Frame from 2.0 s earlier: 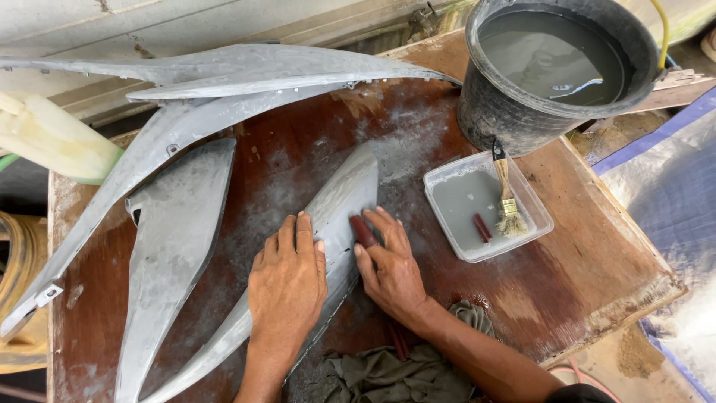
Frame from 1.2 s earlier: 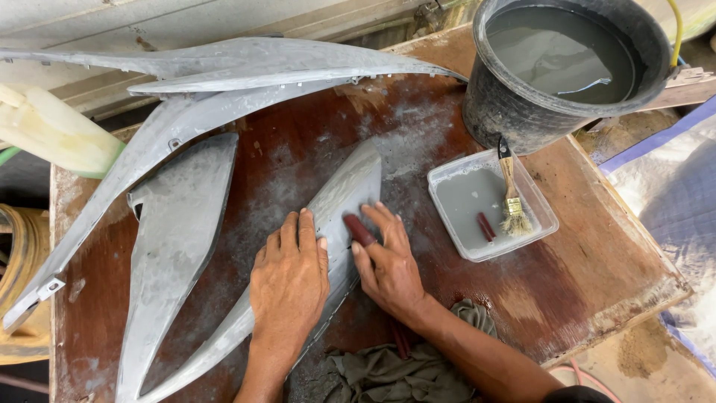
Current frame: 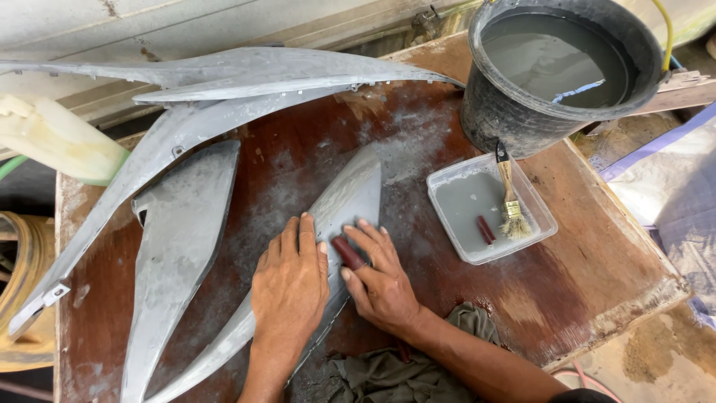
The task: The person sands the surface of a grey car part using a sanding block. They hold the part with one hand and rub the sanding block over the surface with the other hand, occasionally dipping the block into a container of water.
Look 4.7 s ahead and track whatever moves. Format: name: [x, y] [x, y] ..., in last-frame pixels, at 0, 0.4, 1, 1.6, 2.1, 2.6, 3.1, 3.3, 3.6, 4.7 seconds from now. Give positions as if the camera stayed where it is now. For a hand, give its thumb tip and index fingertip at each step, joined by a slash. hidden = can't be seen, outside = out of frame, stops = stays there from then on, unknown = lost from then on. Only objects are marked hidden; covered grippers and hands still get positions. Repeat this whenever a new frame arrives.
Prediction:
dark red sanding block: [348, 253] [346, 268] [355, 260] [330, 297] [326, 298] [331, 293] [333, 291] [329, 291] [338, 286] [325, 288]
grey V-shaped car body panel: [332, 232] [327, 240] [315, 257] [307, 280] [301, 287] [298, 287] [298, 286] stops
left hand: [321, 249]/[303, 218] [312, 236]/[296, 213] [289, 259]/[275, 244] [286, 272]/[272, 256] [280, 273]/[279, 257] [277, 277]/[279, 259] [279, 277]/[280, 259] stops
right hand: [345, 273]/[344, 269] [346, 286]/[340, 278] [351, 277]/[345, 264] [331, 314]/[325, 305] [330, 306]/[318, 301] [335, 299]/[319, 294] [336, 300]/[319, 292] [332, 300]/[314, 291] [342, 293]/[322, 285] [327, 301]/[310, 289]

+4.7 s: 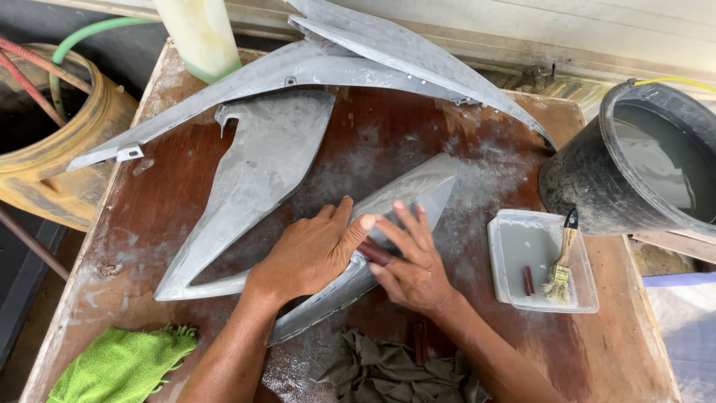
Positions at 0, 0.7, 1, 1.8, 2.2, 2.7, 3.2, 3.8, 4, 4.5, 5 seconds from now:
dark red sanding block: [375, 252] [383, 245] [382, 244] [415, 217] [405, 241] [409, 251] [410, 243] [407, 246] [408, 236] [408, 228] [405, 228]
grey V-shaped car body panel: [361, 235] [362, 234] [362, 236] [368, 231] [368, 231] [369, 230] [375, 227] stops
left hand: [363, 218]/[343, 207] [362, 219]/[343, 207] [361, 221]/[342, 208] [367, 220]/[344, 205] [365, 221]/[343, 204] [366, 222]/[343, 203] [368, 233]/[353, 194] [373, 256]/[351, 195] [372, 259]/[352, 194] [374, 264]/[351, 192] [370, 267]/[351, 192]
right hand: [372, 264]/[361, 247] [377, 254]/[370, 238] [373, 254]/[364, 236] [410, 231]/[401, 212] [402, 252]/[392, 233] [404, 263]/[396, 243] [402, 259]/[397, 263] [398, 262]/[394, 255] [400, 251]/[399, 231] [399, 245]/[395, 245] [398, 245]/[393, 231]

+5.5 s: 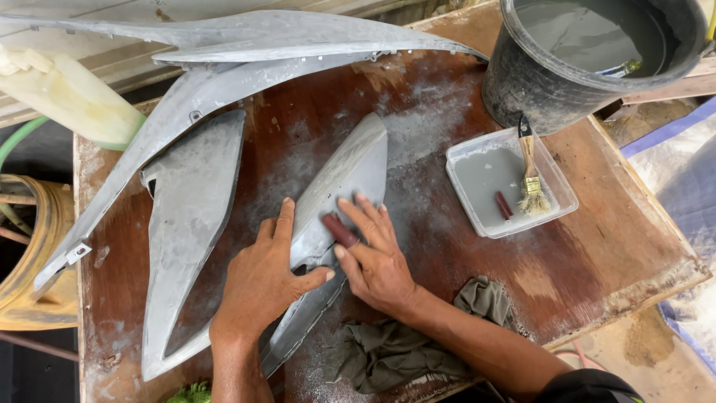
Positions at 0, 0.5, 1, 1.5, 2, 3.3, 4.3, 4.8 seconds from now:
dark red sanding block: [339, 231] [335, 237] [342, 231] [348, 222] [356, 207] [414, 202] [490, 169] [484, 160]
grey V-shaped car body panel: [321, 226] [324, 226] [323, 225] [324, 224] [323, 225] [337, 216] stops
left hand: [328, 275]/[283, 208] [330, 278]/[285, 207] [330, 278]/[286, 207] [330, 277]/[285, 207] [332, 277]/[284, 209] [355, 246]/[325, 194] [496, 209]/[478, 188] [470, 218]/[462, 188]
right hand: [339, 250]/[331, 235] [335, 255]/[324, 231] [343, 250]/[332, 227] [348, 236]/[339, 219] [355, 225]/[346, 213] [413, 219]/[413, 236] [492, 183]/[495, 185] [482, 172]/[487, 181]

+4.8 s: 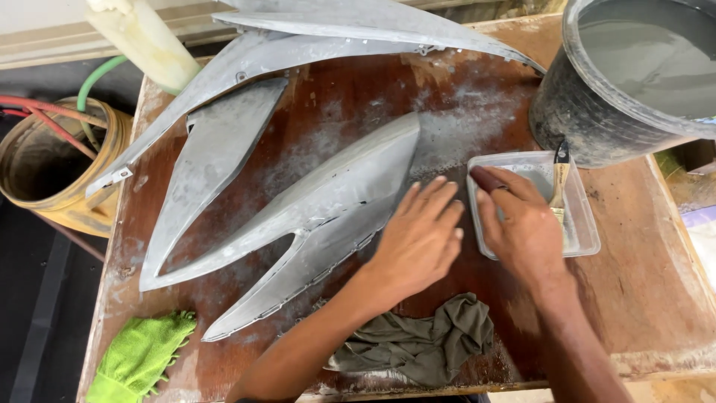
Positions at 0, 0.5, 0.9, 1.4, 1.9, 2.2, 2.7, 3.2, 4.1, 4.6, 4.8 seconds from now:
dark red sanding block: [487, 180] [359, 214] [306, 250] [330, 250] [322, 253] [306, 260] [308, 260] [316, 252] [308, 253] [325, 244] [320, 238]
grey V-shaped car body panel: [324, 204] [312, 217] [309, 229] [304, 236] [308, 240] stops
left hand: [455, 236]/[457, 204] [251, 227]/[254, 207] [255, 231]/[260, 227] [246, 237]/[257, 238] [256, 237]/[266, 239] [255, 235]/[265, 242] [260, 232]/[266, 249] [258, 231]/[263, 250] stops
right hand: [480, 192]/[485, 203] [354, 226]/[353, 217] [304, 262]/[300, 250] [327, 258]/[323, 246] [322, 259]/[311, 252] [306, 268]/[301, 260] [307, 268]/[303, 256] [313, 262]/[309, 249] [304, 266]/[299, 250] [318, 255]/[314, 236] [314, 253]/[308, 231]

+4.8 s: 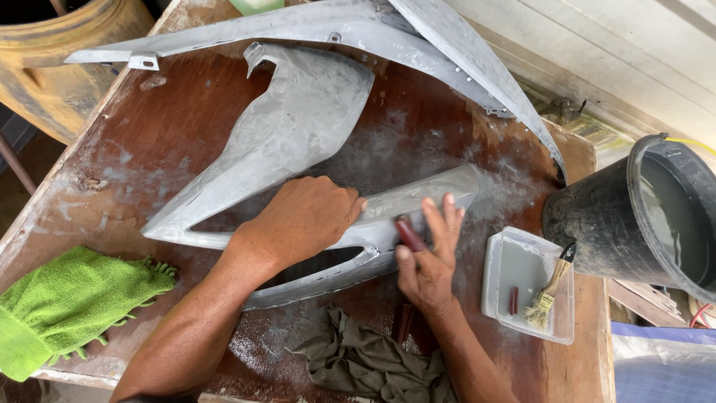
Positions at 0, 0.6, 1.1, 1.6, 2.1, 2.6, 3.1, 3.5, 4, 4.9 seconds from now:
dark red sanding block: [409, 235] [394, 244] [395, 249] [408, 249] [427, 241] [430, 236] [442, 234] [433, 234] [439, 221] [466, 219]
grey V-shaped car body panel: [370, 228] [371, 227] [374, 222] [375, 221] [385, 218] [399, 212] [416, 210] [424, 207] [420, 208] [430, 205]
left hand: [357, 199]/[334, 218] [355, 198]/[337, 214] [364, 229]/[345, 200] [356, 237]/[345, 197] [362, 237]/[353, 194] [371, 234]/[373, 178] [391, 231]/[380, 174] [408, 232]/[381, 174] [398, 234]/[379, 174] [411, 231]/[388, 174]
right hand: [398, 247]/[395, 221] [384, 256]/[379, 234] [393, 260]/[386, 242] [403, 259]/[400, 239] [418, 248]/[418, 227] [421, 245]/[422, 222] [429, 245]/[430, 235] [427, 244]/[423, 237] [430, 233]/[431, 219] [456, 229]/[453, 222]

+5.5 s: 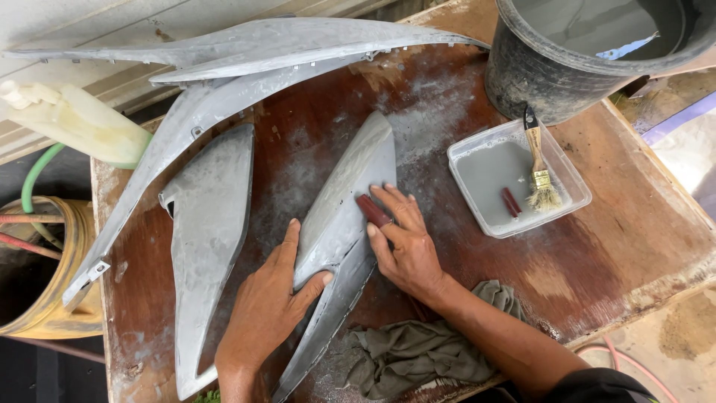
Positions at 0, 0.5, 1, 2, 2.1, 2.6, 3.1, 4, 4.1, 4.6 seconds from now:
dark red sanding block: [373, 210] [364, 220] [355, 220] [329, 217] [320, 243] [313, 255] [328, 238] [358, 196] [374, 167] [374, 171]
grey V-shaped car body panel: [338, 229] [338, 229] [337, 230] [318, 258] [315, 258] [314, 258] [316, 256] [331, 249] stops
left hand: [328, 273]/[290, 227] [329, 273]/[290, 227] [328, 271]/[290, 227] [328, 286]/[286, 247] [327, 288]/[282, 250] [325, 289]/[281, 250] [325, 287]/[284, 251] [332, 284]/[291, 245] stops
right hand: [371, 230]/[364, 218] [363, 242]/[360, 242] [356, 238]/[356, 249] [329, 233]/[325, 229] [323, 258]/[308, 249] [315, 269]/[299, 259] [324, 252]/[317, 247] [356, 206]/[347, 205] [372, 178]/[364, 173] [372, 181]/[372, 195]

